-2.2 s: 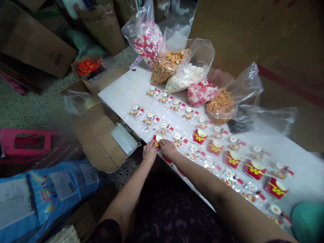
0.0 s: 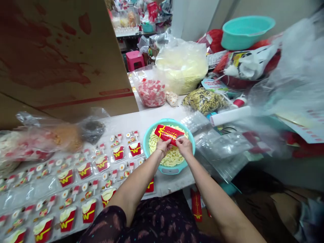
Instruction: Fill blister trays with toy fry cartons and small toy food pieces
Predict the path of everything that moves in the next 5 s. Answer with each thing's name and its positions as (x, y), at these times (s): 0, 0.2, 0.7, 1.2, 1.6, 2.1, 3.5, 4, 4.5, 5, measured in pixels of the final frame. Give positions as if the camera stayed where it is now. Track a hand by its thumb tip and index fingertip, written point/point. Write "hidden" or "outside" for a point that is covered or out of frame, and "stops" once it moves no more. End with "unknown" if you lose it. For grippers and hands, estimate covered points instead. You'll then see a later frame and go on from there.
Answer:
red toy fry carton: hidden (182, 137) (172, 153) (152, 158) (148, 161) (149, 162) (152, 156) (157, 155) stops
stack of flat red fry cartons: (170, 134) (168, 131) (173, 133) (173, 133) (177, 133) stops
left hand: (173, 137)/(172, 139) (173, 134)/(172, 135) (172, 161)/(170, 143) (154, 166)/(148, 152) (152, 168)/(145, 153) (154, 169)/(147, 154) (153, 162)/(149, 149) (158, 163)/(155, 149) (162, 161)/(158, 149) (160, 162)/(155, 150)
right hand: (177, 140)/(175, 143) (188, 144)/(186, 146) (180, 156)/(180, 159) (162, 153)/(161, 150) (171, 139)/(170, 135) (171, 155)/(168, 153) (168, 156)/(162, 154) (168, 150)/(164, 146) (163, 154)/(157, 154) (172, 158)/(169, 154)

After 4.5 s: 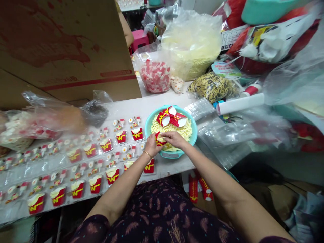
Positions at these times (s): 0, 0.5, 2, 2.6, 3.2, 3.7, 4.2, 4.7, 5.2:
red toy fry carton: (160, 140) (158, 139) (163, 139) (164, 142) (156, 146) (100, 172) (36, 167) (47, 164) (51, 161)
left hand: (163, 145)/(159, 133) (160, 146)/(155, 134) (170, 147)/(162, 134) (166, 142)/(161, 137) (160, 145)/(155, 139) (107, 169)/(102, 165) (45, 184)/(44, 176) (56, 175)/(53, 170) (50, 170)/(53, 164)
right hand: (164, 139)/(158, 138) (172, 143)/(170, 139) (167, 136)/(163, 135) (172, 132)/(168, 132) (160, 143)/(157, 144) (95, 171)/(101, 173) (30, 165)/(36, 167) (45, 161)/(46, 161) (54, 165)/(52, 162)

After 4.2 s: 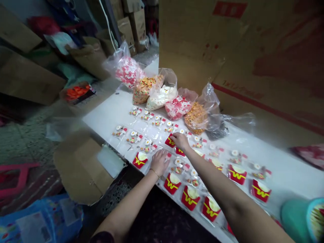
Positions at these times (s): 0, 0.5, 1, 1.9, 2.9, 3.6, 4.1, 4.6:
red toy fry carton: outside outside outside outside outside (303, 240) (300, 236) (315, 242)
left hand: (169, 160)/(168, 151) (170, 156)/(166, 146) (166, 146)/(166, 141) (245, 199)/(242, 190) outside outside outside outside
right hand: (171, 137)/(172, 141) (169, 136)/(167, 135) (170, 144)/(166, 138) outside outside outside outside outside

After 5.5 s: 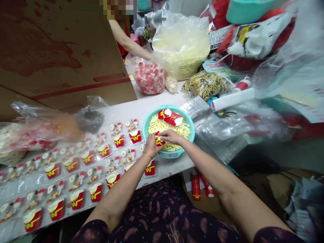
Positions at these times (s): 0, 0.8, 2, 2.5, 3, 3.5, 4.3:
red toy fry carton: (159, 140) (160, 145) (109, 162) (17, 189) (31, 181) stops
left hand: (162, 145)/(158, 133) (162, 145)/(156, 138) (114, 164)/(111, 159) (14, 208)/(9, 202) (37, 194)/(34, 187) (27, 189)/(25, 186) (142, 153)/(142, 145)
right hand: (161, 139)/(158, 138) (169, 138)/(165, 138) (104, 164)/(106, 166) (6, 189)/(12, 190) (22, 181)/(23, 180) (55, 191)/(57, 191) (165, 116)/(166, 115)

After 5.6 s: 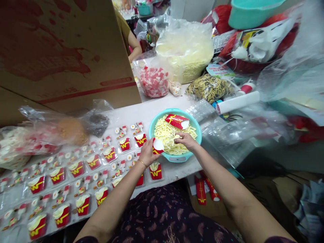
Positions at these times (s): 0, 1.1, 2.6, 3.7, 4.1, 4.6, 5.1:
red toy fry carton: (157, 146) (162, 145) (167, 141) (168, 142) (167, 146) (165, 148) (143, 157)
left hand: (160, 154)/(155, 137) (165, 151)/(161, 138) (171, 148)/(165, 135) (173, 149)/(166, 137) (168, 144)/(163, 139) (168, 147)/(164, 141) (137, 156)/(139, 151)
right hand: (174, 140)/(171, 135) (177, 137)/(172, 133) (174, 135)/(170, 134) (171, 141)/(168, 141) (176, 137)/(173, 134) (169, 143)/(165, 142) (143, 151)/(140, 149)

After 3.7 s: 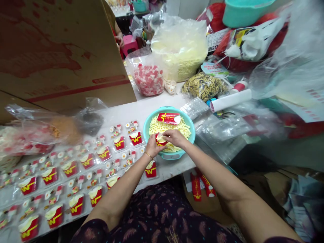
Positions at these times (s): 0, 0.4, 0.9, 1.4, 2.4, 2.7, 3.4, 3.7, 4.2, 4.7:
red toy fry carton: (161, 140) (161, 144) (158, 146) (136, 155) outside outside outside outside hidden hidden
stack of flat red fry cartons: (169, 118) (169, 118) (169, 118) (169, 118) (169, 118) (169, 118) (169, 118) (169, 118) (168, 119) (169, 127)
left hand: (166, 147)/(160, 135) (161, 141)/(157, 137) (160, 145)/(157, 139) (129, 155)/(131, 149) outside outside outside (18, 223)/(16, 216) (119, 170)/(121, 166) (159, 130)/(156, 128)
right hand: (164, 139)/(161, 139) (168, 135)/(166, 132) (162, 141)/(157, 140) (136, 150)/(133, 147) outside outside (29, 234)/(30, 235) (76, 204)/(78, 201) (174, 122)/(175, 122) (175, 130)/(174, 133)

